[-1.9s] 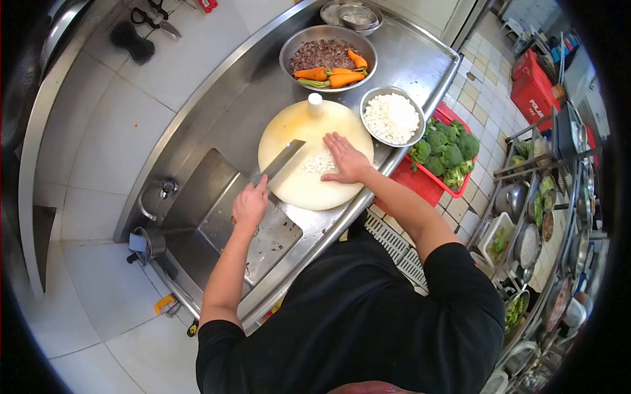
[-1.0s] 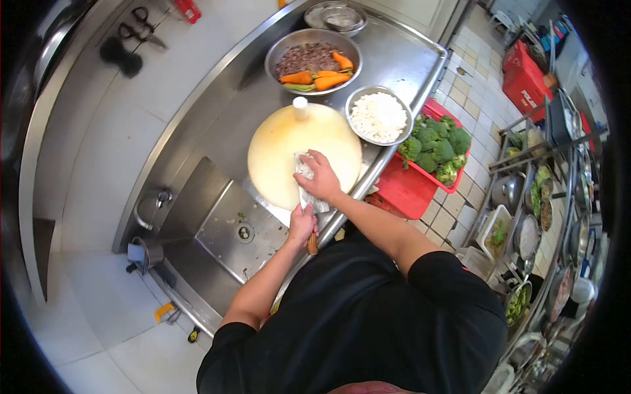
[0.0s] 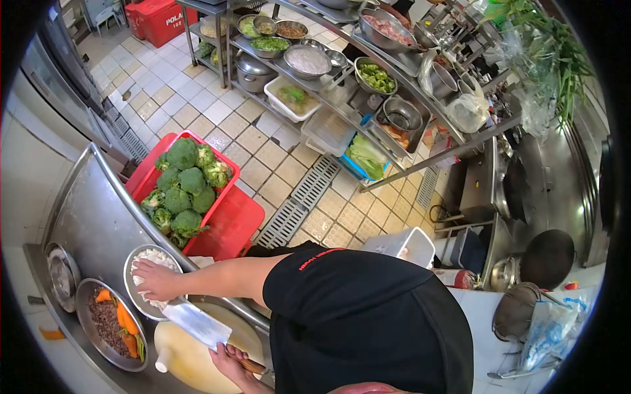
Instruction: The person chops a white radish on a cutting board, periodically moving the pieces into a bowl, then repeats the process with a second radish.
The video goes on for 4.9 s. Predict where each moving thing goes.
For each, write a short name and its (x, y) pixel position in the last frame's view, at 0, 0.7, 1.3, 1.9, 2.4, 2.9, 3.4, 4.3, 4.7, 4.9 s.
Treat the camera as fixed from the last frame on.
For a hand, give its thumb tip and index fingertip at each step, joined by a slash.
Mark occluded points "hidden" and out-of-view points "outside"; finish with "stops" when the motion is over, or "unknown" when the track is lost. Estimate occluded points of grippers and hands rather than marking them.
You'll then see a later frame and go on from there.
steel cleaver with wooden handle: (204, 328) (195, 346) outside (242, 368) (229, 368) (223, 365) (225, 359) (245, 383) (245, 384) (237, 379)
left hand: (219, 344)/(217, 338) (217, 370)/(199, 362) outside (254, 375)/(251, 370) (249, 377)/(237, 377) (246, 380)/(238, 381) (240, 370)/(228, 369) (261, 385)/(260, 382) (260, 384)/(257, 381) (253, 380)/(250, 377)
right hand: (149, 300)/(141, 292) (157, 298)/(134, 277) (250, 370)/(238, 370) (226, 357)/(221, 357) (254, 249)/(249, 245) (363, 225)/(362, 223) (296, 218)/(290, 215) (164, 351)/(147, 348) (177, 328)/(176, 323) (176, 325)/(173, 320)

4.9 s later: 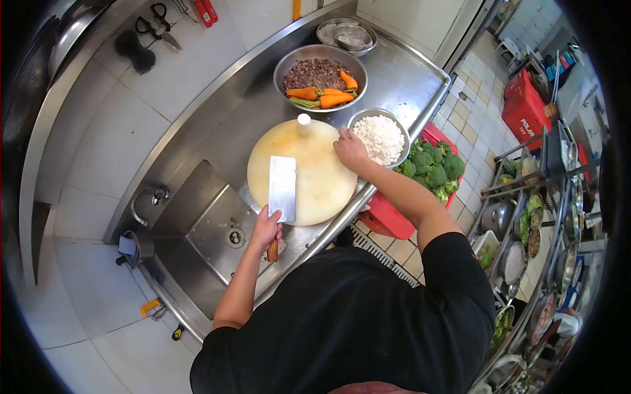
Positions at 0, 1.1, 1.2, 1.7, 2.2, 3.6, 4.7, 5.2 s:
steel cleaver with wooden handle: (281, 195) (278, 190) (278, 203) (275, 207) (254, 215) (301, 202) (303, 201) (308, 190)
peeled white radish chunk: (304, 123) (304, 123) (304, 125) (268, 158) (316, 188) (312, 196) stops
left hand: (281, 211)/(280, 209) (272, 204)/(270, 201) (273, 221)/(271, 219) (268, 226)/(265, 222) (251, 233)/(250, 232) (295, 224)/(287, 215) (299, 222)/(292, 220) (303, 217)/(297, 216)
right hand: (340, 149)/(343, 147) (322, 136)/(327, 111) (307, 138)/(311, 115) (272, 160)/(266, 141) (322, 192)/(309, 187) (320, 196)/(319, 192) (324, 196)/(322, 191) (320, 197)/(316, 189)

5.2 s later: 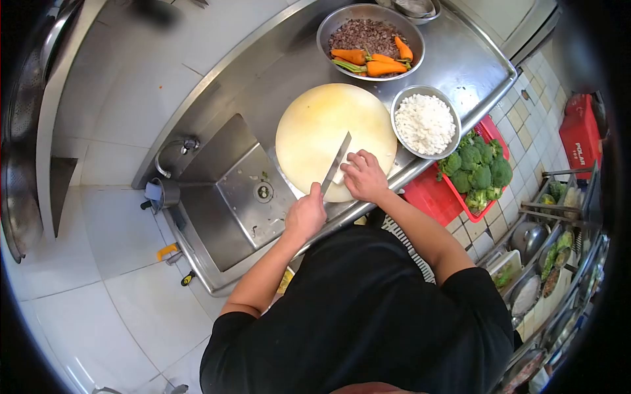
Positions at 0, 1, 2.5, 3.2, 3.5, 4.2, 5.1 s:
steel cleaver with wooden handle: (333, 167) (333, 159) (289, 158) (294, 174) (315, 178) (330, 170) (331, 175)
peeled white radish chunk: (341, 172) (338, 170) (329, 167) (345, 162) (331, 185) (333, 182) (336, 182)
left hand: (322, 196)/(316, 194) (319, 184)/(313, 180) (281, 181)/(277, 174) (286, 199)/(282, 194) (304, 207)/(300, 202) (315, 199)/(310, 194) (318, 205)/(311, 199)
right hand: (347, 176)/(343, 166) (343, 174)/(338, 163) (340, 168)/(330, 160) (350, 149)/(348, 142) (336, 180)/(336, 174) (339, 176)/(335, 173) (342, 175)/(339, 172)

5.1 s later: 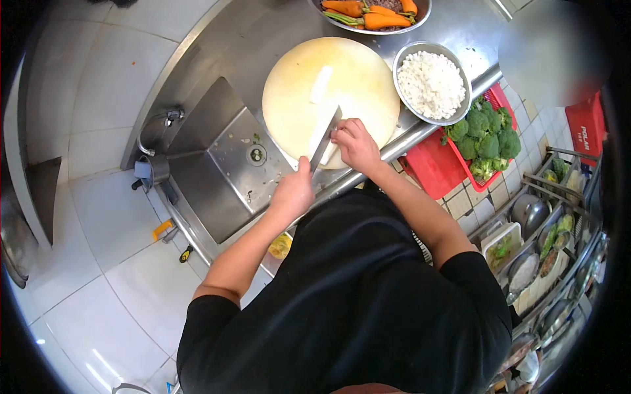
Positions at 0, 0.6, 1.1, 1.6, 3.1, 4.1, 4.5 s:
steel cleaver with wooden handle: (324, 142) (332, 137) (324, 146) (333, 137) (333, 139) (328, 149) (339, 142)
left hand: (311, 176)/(303, 169) (321, 168)/(313, 161) (309, 179)/(301, 171) (323, 166)/(314, 159) (323, 166)/(314, 159) (315, 178)/(308, 172) (326, 168)/(318, 161)
right hand: (338, 141)/(334, 137) (341, 140)/(337, 136) (343, 138)/(340, 135) (347, 133)/(344, 129) (347, 138)/(344, 129) (345, 146)/(342, 142) (351, 148)/(346, 144)

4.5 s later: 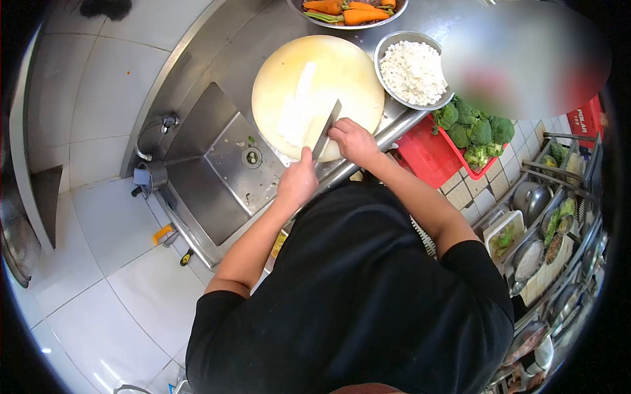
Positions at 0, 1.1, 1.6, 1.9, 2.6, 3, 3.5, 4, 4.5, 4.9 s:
steel cleaver with wooden handle: (325, 134) (302, 161) (309, 155) (320, 160) (288, 141) (305, 127) (294, 123) (297, 129) (296, 146) (305, 143)
peeled white radish chunk: (329, 139) (299, 121) (288, 132) (306, 129) (314, 135) (316, 128) (321, 124) (328, 121) (291, 117) (291, 117)
left hand: (314, 161)/(307, 155) (272, 189)/(271, 179) (281, 170)/(279, 160) (290, 182)/(291, 170) (281, 172)/(277, 168) (286, 145)/(284, 135) (276, 139)/(274, 124) (284, 151)/(281, 139) (284, 176)/(279, 167) (292, 175)/(287, 169)
right hand: (338, 139)/(333, 136) (323, 121)/(323, 118) (288, 141)/(287, 128) (299, 124)/(291, 122) (332, 145)/(320, 127) (324, 148)/(326, 133) (321, 141)/(324, 136) (337, 146)/(333, 135) (327, 136)/(323, 130) (328, 136)/(323, 130)

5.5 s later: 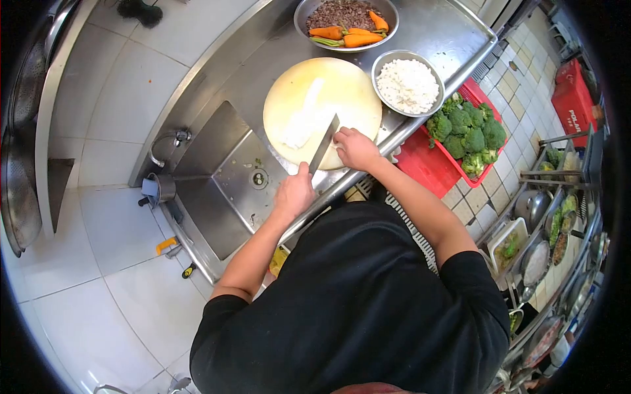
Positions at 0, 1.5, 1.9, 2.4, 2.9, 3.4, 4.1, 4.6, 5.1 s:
steel cleaver with wooden handle: (323, 147) (323, 145) (310, 164) (302, 144) (300, 159) (334, 148) (255, 114) (279, 145) (291, 143)
peeled white radish chunk: (301, 129) (301, 129) (301, 129) (301, 129) (301, 129) (301, 129) (302, 133) (328, 136) (333, 134)
left hand: (311, 177)/(304, 172) (307, 170)/(309, 157) (298, 183)/(308, 163) (290, 169)/(291, 163) (290, 174)/(294, 178) (336, 163)/(337, 164) (258, 137)/(261, 137) (272, 171)/(273, 169) (278, 161)/(276, 160)
right hand: (342, 150)/(337, 144) (344, 143)/(348, 136) (319, 138)/(328, 108) (326, 138)/(341, 115) (322, 150)/(340, 116) (333, 121)/(342, 105) (315, 129)/(301, 123) (342, 135)/(330, 123) (333, 143)/(333, 117)

